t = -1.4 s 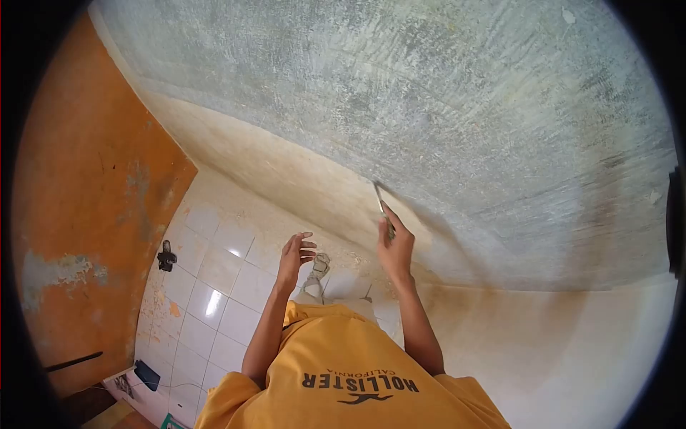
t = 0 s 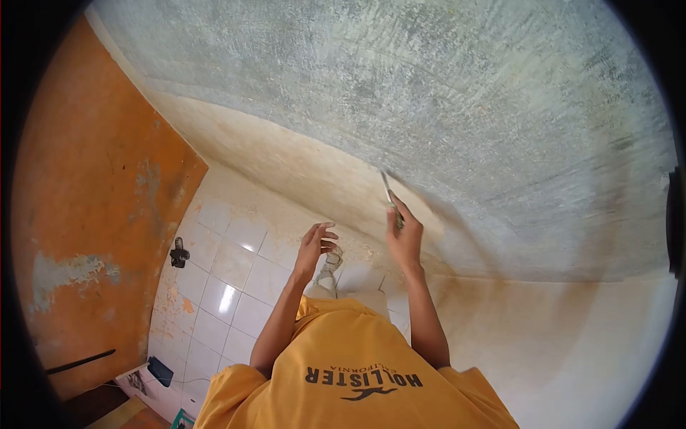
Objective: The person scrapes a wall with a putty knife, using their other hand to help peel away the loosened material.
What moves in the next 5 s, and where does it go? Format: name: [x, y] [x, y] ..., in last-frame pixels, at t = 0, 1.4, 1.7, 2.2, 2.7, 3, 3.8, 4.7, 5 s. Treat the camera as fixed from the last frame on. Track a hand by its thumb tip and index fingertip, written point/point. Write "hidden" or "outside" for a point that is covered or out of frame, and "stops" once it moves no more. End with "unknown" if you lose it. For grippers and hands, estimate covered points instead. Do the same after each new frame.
putty knife with green handle: [391, 201] [422, 286] [435, 308] [445, 296] [378, 261] [413, 243] [411, 205] [405, 203] [411, 210]
left hand: [323, 226]/[333, 226] [367, 293]/[368, 292] [372, 299]/[373, 299] [350, 282]/[352, 282] [265, 210]/[272, 209] [283, 176]/[284, 155] [343, 127]/[300, 105] stops
right hand: [390, 208]/[392, 193] [421, 291]/[420, 280] [433, 310]/[434, 301] [445, 298]/[445, 291] [372, 263]/[388, 256] [410, 244]/[413, 236] [411, 209]/[405, 208] [402, 203]/[396, 204] [407, 208]/[403, 207]

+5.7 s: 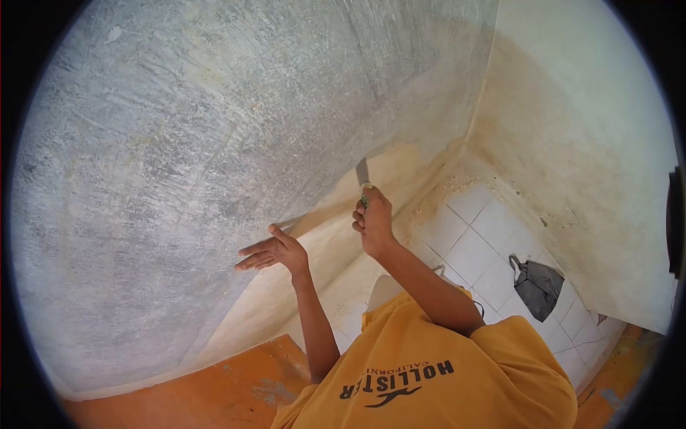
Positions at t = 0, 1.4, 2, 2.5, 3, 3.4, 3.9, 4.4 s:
putty knife with green handle: [366, 186] [370, 181] [363, 185] [363, 186] [378, 175] [378, 175] [371, 179] [365, 178]
left hand: [270, 226]/[239, 258] [303, 212]/[264, 247] unknown
right hand: [363, 190]/[361, 197] [370, 182]/[366, 186] [360, 187]/[355, 188] [364, 185]/[361, 192] [374, 178]/[369, 182] [376, 175]/[372, 181] [367, 183]/[362, 187] [365, 182]/[362, 188]

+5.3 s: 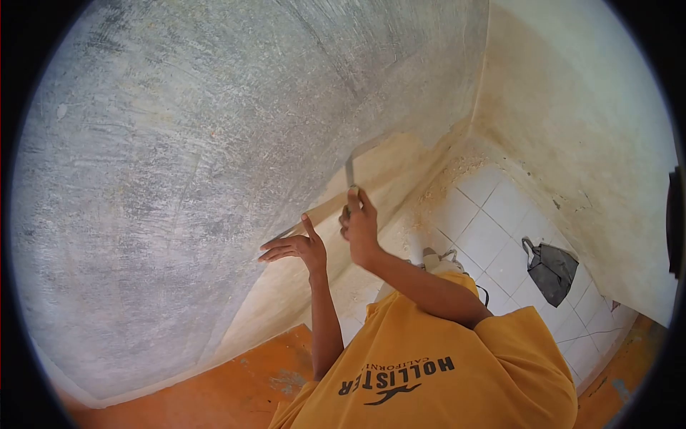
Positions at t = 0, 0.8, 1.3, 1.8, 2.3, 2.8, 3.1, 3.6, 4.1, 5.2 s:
putty knife with green handle: [352, 188] [377, 171] [354, 186] [352, 192] [335, 211] [323, 219] [324, 220] [318, 227] [334, 205] [330, 220]
left hand: [304, 218]/[266, 251] [303, 218]/[264, 247] [303, 218]/[264, 245] [312, 233]/[267, 247] [285, 259]/[247, 267] [297, 248]/[257, 253] [297, 253]/[261, 254] [299, 251]/[263, 252] [297, 254]/[260, 254] [300, 260]/[265, 254]
right hand: [350, 191]/[346, 195] [371, 175]/[366, 180] [352, 189]/[346, 190] [352, 197]/[345, 194] [330, 222]/[334, 206] [319, 231]/[320, 222] [321, 227]/[322, 219] [318, 233]/[316, 229] [333, 208]/[331, 213] [326, 225]/[327, 216]

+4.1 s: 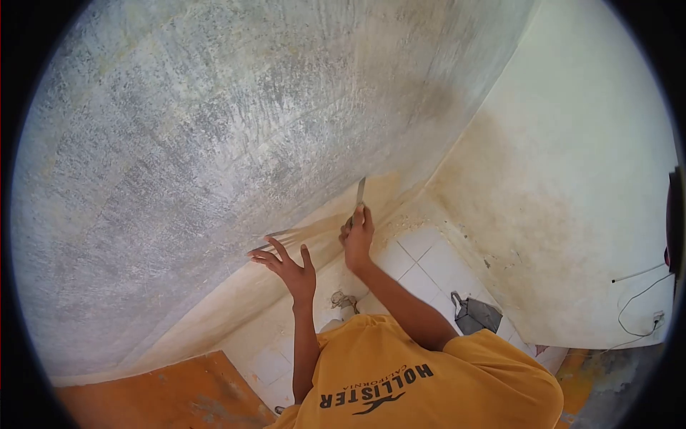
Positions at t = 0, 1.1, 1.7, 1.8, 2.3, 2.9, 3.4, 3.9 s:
putty knife with green handle: [359, 205] [351, 217] [347, 222] [350, 222] [332, 231] [329, 226] [337, 222] [339, 221]
right hand: [360, 207]/[351, 212] [351, 219]/[344, 215] [350, 224]/[343, 227] [353, 226]/[345, 227] [330, 238]/[326, 231] [333, 223]/[329, 234] [341, 218]/[340, 232] [344, 217]/[344, 228]

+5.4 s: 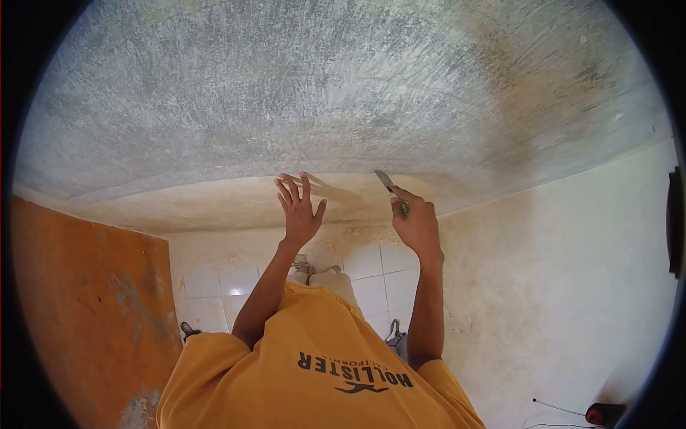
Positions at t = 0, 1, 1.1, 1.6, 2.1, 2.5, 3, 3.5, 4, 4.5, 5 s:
putty knife with green handle: [393, 191] [387, 193] [391, 193] [390, 193] [386, 191] [391, 193] [392, 193] [380, 196] [392, 202] [412, 195] [408, 198]
left hand: [324, 200]/[301, 172] [324, 201]/[302, 172] [324, 201]/[302, 172] [326, 201]/[301, 173] [325, 202]/[300, 173] [329, 199]/[301, 173] [329, 198]/[302, 172] [330, 199]/[303, 173] [333, 203]/[304, 175] [336, 196]/[305, 175] [348, 203]/[324, 190]
right hand: [395, 201]/[394, 187] [390, 203]/[388, 190] [393, 205]/[390, 192] [393, 202]/[389, 188] [390, 203]/[386, 190] [393, 204]/[390, 190] [395, 205]/[391, 192] [384, 205]/[382, 193] [393, 215]/[393, 197] [416, 206]/[412, 192] [413, 207]/[407, 192]

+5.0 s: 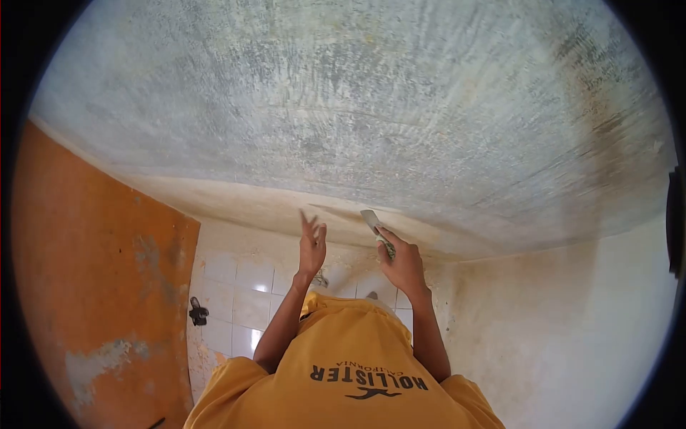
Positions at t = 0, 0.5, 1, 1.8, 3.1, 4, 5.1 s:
putty knife with green handle: [378, 232] [416, 275] [382, 264] [383, 233] [378, 229] [375, 229] [388, 227]
left hand: [324, 225]/[307, 208] [415, 277]/[414, 264] [383, 264]/[377, 254] [391, 238]/[372, 225] [383, 235]/[367, 223] [387, 235]/[372, 223] [401, 240]/[384, 225]
right hand: [380, 243]/[380, 225] [420, 285]/[423, 275] [424, 293]/[428, 279] [438, 255]/[433, 237] [438, 245]/[433, 233] [433, 246]/[430, 235] [429, 250]/[427, 239]

